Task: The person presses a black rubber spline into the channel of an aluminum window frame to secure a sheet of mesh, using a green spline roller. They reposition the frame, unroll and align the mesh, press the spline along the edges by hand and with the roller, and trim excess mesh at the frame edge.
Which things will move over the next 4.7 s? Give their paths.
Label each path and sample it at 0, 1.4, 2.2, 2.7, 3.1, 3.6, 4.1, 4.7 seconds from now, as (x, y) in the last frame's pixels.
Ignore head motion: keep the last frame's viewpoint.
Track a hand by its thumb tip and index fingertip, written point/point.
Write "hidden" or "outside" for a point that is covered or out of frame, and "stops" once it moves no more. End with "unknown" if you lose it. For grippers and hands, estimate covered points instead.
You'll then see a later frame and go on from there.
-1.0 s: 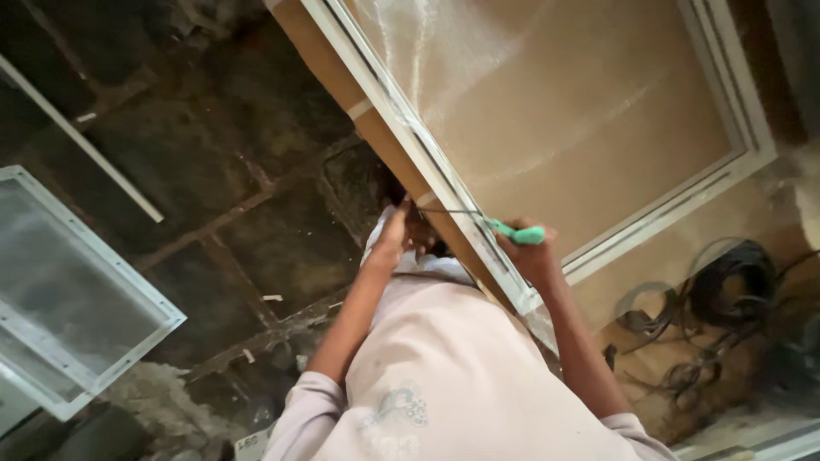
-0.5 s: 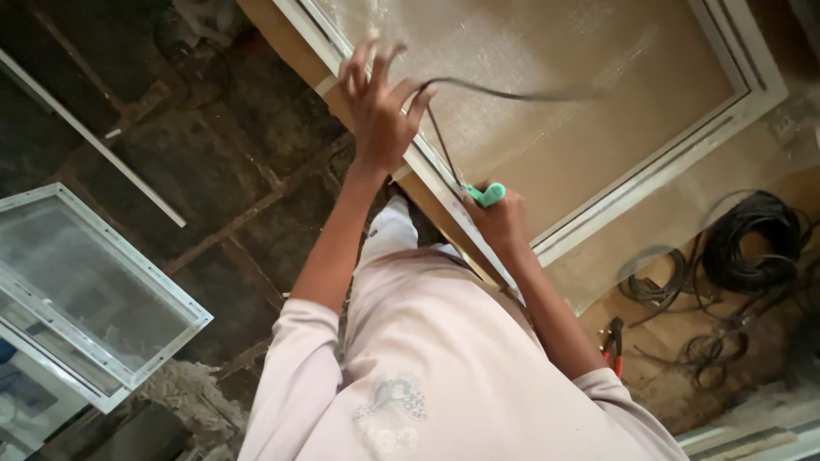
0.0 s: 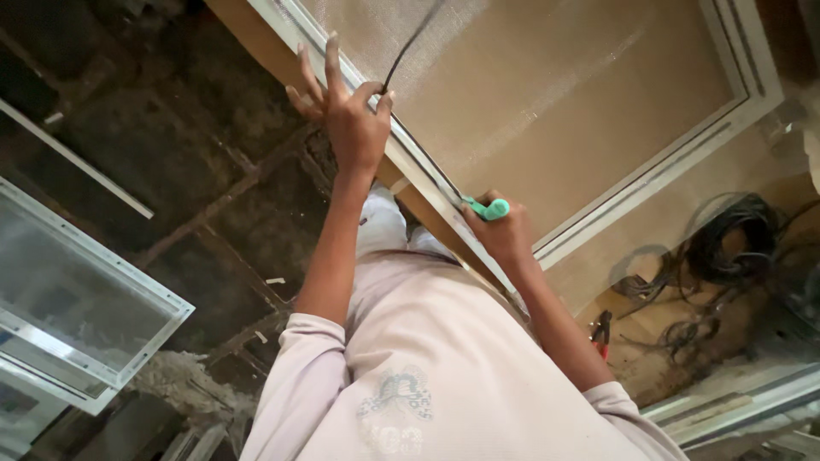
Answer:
green spline roller: (487, 209) (526, 231) (464, 190) (460, 179) (454, 183) (426, 151) (521, 267) (540, 263)
black rubber spline strip: (388, 85) (371, 87) (376, 96) (368, 58) stops
left hand: (391, 97)/(384, 97) (384, 92)/(371, 94) (386, 102)/(380, 100) (286, 44)/(260, 23) (330, 77)/(299, 50) (336, 82)/(301, 51) (319, 70)/(293, 40) (320, 65)/(295, 34)
right hand: (465, 209)/(477, 208) (496, 229)/(506, 226) (441, 185)/(454, 189) (436, 173)/(452, 177) (430, 173)/(445, 177) (405, 144)/(422, 151) (501, 259)/(517, 262) (528, 255)/(528, 259)

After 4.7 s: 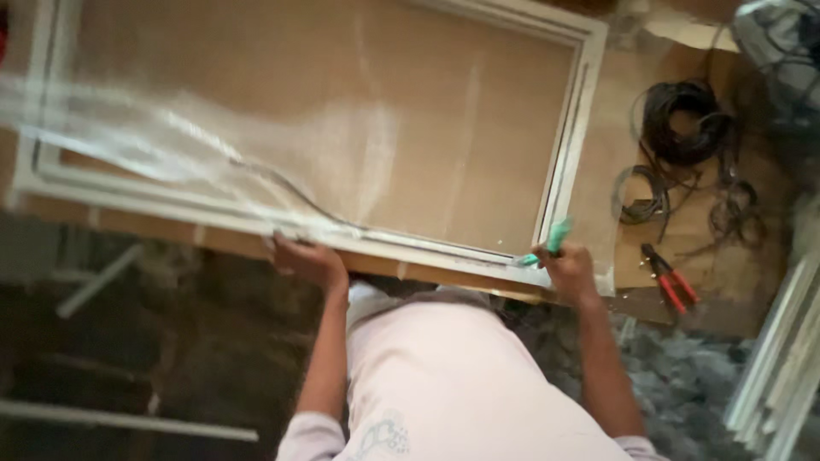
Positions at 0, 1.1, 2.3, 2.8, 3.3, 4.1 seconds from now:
green spline roller: (548, 246) (438, 211) (486, 200) (446, 209) (452, 184) (474, 208)
black rubber spline strip: (320, 211) (320, 211) (327, 200) (361, 176) (369, 181) (374, 223)
left hand: (295, 232)/(267, 225) (249, 228)/(197, 230) (331, 195)/(326, 200) (375, 185)/(372, 163) (384, 176)/(385, 160) (400, 210)/(413, 208)
right hand: (534, 247)/(539, 250) (432, 205)/(420, 219) (471, 201)/(476, 184) (479, 286)/(439, 208) (450, 217)/(452, 187) (450, 227)/(447, 225)

